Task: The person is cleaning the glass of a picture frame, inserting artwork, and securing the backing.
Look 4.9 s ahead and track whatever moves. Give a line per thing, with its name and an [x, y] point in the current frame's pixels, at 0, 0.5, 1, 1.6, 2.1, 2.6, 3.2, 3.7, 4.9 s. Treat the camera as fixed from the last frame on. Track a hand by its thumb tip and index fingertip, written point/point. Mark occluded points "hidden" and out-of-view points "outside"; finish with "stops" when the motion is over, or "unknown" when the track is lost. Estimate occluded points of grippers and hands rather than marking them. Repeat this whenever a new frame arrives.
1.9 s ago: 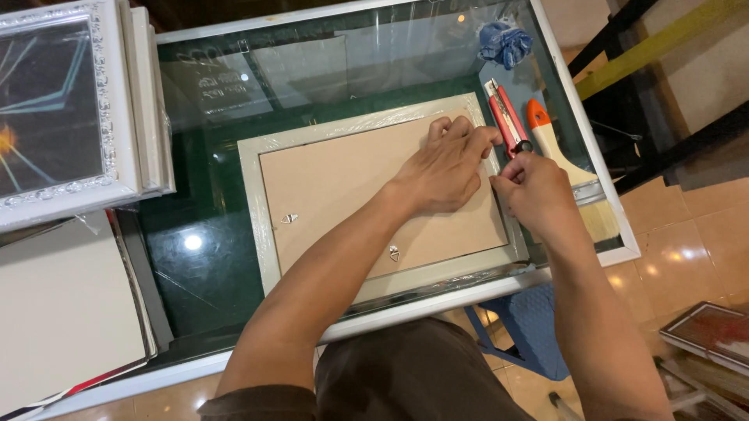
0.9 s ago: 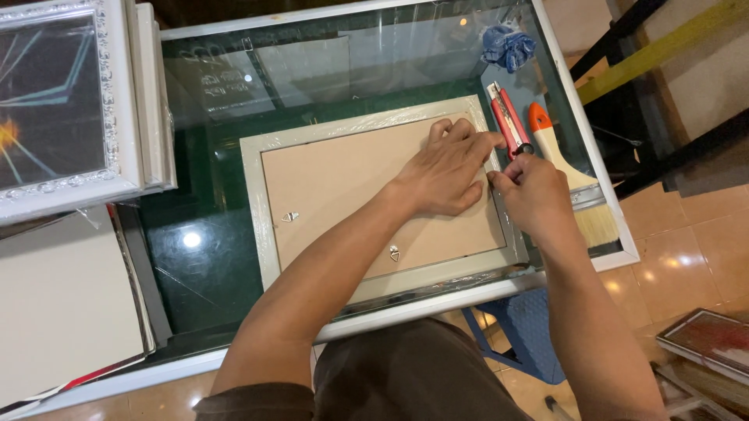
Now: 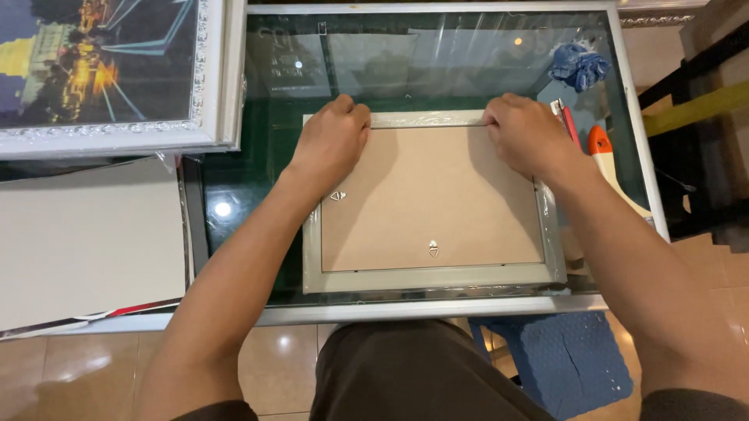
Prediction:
white picture frame with tulip print: [429, 199] [425, 196] [424, 194] [425, 191] [424, 188] [426, 196] [425, 199] [426, 199] [446, 219]
left hand: [366, 126]/[361, 125] [354, 141]/[352, 133] [318, 200]/[307, 201] [350, 263]/[349, 261] [346, 262]/[343, 271] [318, 198]/[304, 200] [354, 127]/[353, 124] [345, 135]/[335, 126] [275, 188]/[240, 211]
right hand: [492, 125]/[492, 124] [498, 131]/[498, 126] [531, 184]/[542, 188] [505, 258]/[504, 252] [507, 261]/[510, 265] [530, 192]/[543, 198] [500, 128]/[497, 116] [501, 134]/[516, 121] [578, 202]/[622, 196]

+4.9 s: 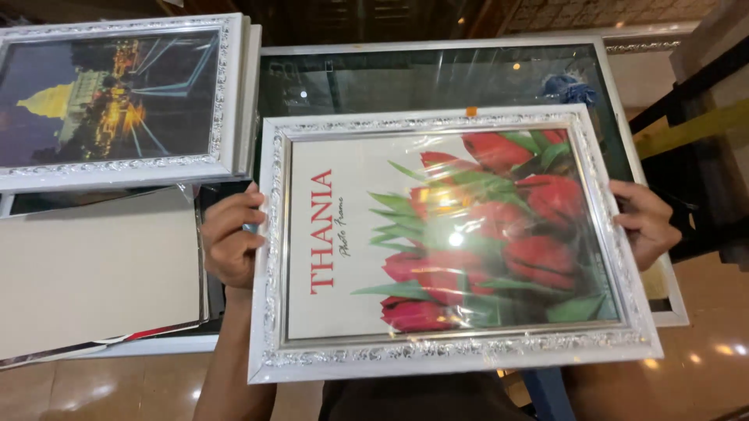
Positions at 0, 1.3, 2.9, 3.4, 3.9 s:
white picture frame with tulip print: [445, 237] [441, 242] hidden hidden outside
left hand: [285, 212]/[253, 233] [289, 224]/[256, 241] [389, 133]/[365, 97] [392, 131]/[367, 94] [394, 126]/[367, 90]
right hand: [572, 219]/[613, 213] [589, 223]/[626, 216] unknown

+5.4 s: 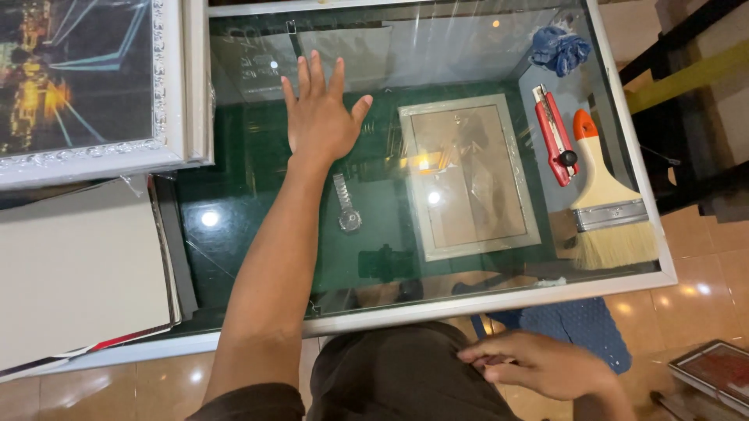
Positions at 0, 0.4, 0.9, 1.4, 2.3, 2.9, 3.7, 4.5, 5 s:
white picture frame with night city print: [58, 76] [58, 76] [58, 76] [43, 79] [15, 92] [160, 93] [418, 177] [415, 182] [418, 185]
left hand: [367, 100]/[337, 60] [366, 101]/[335, 63] [122, 74]/[123, 65] outside outside [24, 194]/[25, 154] [281, 161]/[301, 121] [287, 157]/[311, 123] [346, 279]/[286, 205]
right hand: [485, 375]/[459, 358] [433, 124]/[453, 82] [422, 123]/[443, 83] [234, 110]/[234, 82] [191, 111]/[202, 103] [391, 76]/[378, 68] [543, 152]/[505, 117] [541, 149]/[506, 119] [549, 168]/[562, 133]

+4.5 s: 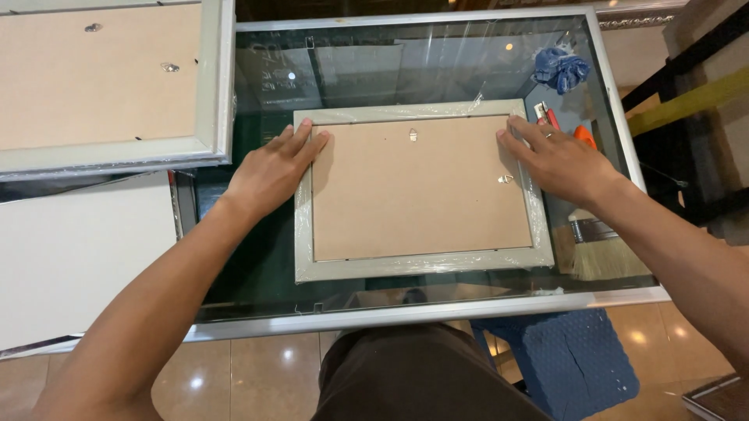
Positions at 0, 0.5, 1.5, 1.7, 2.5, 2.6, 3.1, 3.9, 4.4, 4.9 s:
red utility knife: [547, 117] [560, 137] [318, 142] [308, 139] [321, 264] [334, 213] [314, 134] [556, 118] [540, 124] [557, 196]
left hand: [296, 160]/[320, 129] [347, 279]/[292, 205] [346, 282]/[303, 219] [345, 282]/[304, 218] [340, 287]/[302, 225] [341, 286]/[302, 223] [360, 297]/[300, 214] stops
right hand: [542, 160]/[509, 131] [550, 179]/[564, 146] [356, 152]/[340, 126] [350, 150]/[335, 125] [368, 282]/[344, 246] [381, 233]/[363, 206] [375, 141]/[340, 127] [581, 129]/[558, 116] [557, 144]/[544, 118] [572, 212]/[566, 201]

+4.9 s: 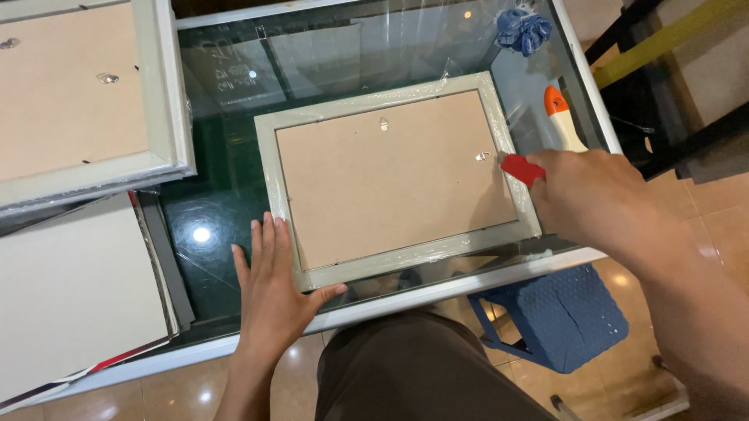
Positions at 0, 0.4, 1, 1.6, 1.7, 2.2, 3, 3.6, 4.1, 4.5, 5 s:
red utility knife: [523, 170] [541, 226] [300, 142] [308, 237] [316, 258] [335, 255] [545, 208] [317, 127] [350, 112] [488, 89] [498, 107]
right hand: [545, 182]/[538, 171] [557, 235]/[563, 221] [316, 155]/[306, 131] [331, 248]/[316, 221] [339, 264]/[320, 239] [372, 253]/[341, 244] [593, 201]/[558, 207] [344, 128]/[323, 119] [393, 105]/[352, 107] [532, 87]/[499, 85] [526, 120]/[507, 94]

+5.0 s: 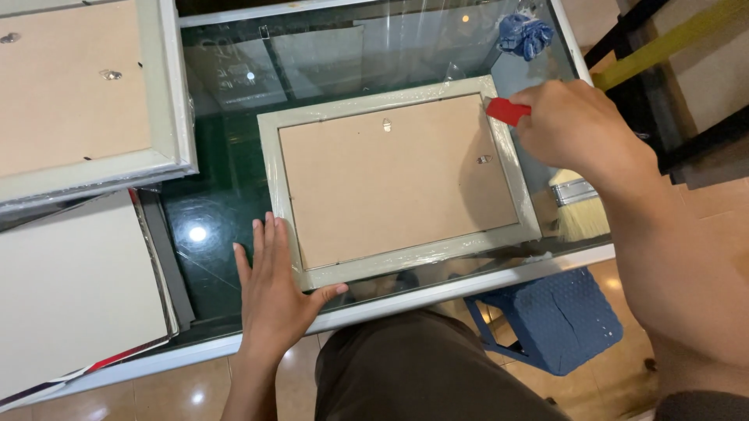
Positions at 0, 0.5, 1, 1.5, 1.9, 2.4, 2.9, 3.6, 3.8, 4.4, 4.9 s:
red utility knife: [508, 111] [547, 219] [336, 160] [297, 168] [341, 269] [529, 119] [533, 129] stops
wide paintbrush with orange-tipped handle: [573, 187] [573, 187] [573, 187] [573, 187] [573, 187] [600, 167] [620, 169] [596, 166] stops
left hand: [348, 291]/[273, 216] [346, 290]/[271, 215] [350, 289]/[274, 220] [351, 289]/[278, 218] [348, 290]/[279, 215] [347, 291]/[275, 218] [338, 290]/[274, 220] [320, 122]/[315, 117] [320, 121]/[316, 117] [290, 123]/[282, 120] [292, 200]/[286, 191]
right hand: [536, 125]/[516, 98] [571, 227]/[561, 209] [358, 178]/[344, 147] [317, 186]/[307, 159] [377, 277]/[348, 237] [544, 166]/[538, 134] [542, 170]/[564, 140] [446, 105]/[448, 98] [446, 101]/[447, 94] [493, 94]/[496, 88] [502, 152]/[508, 148]

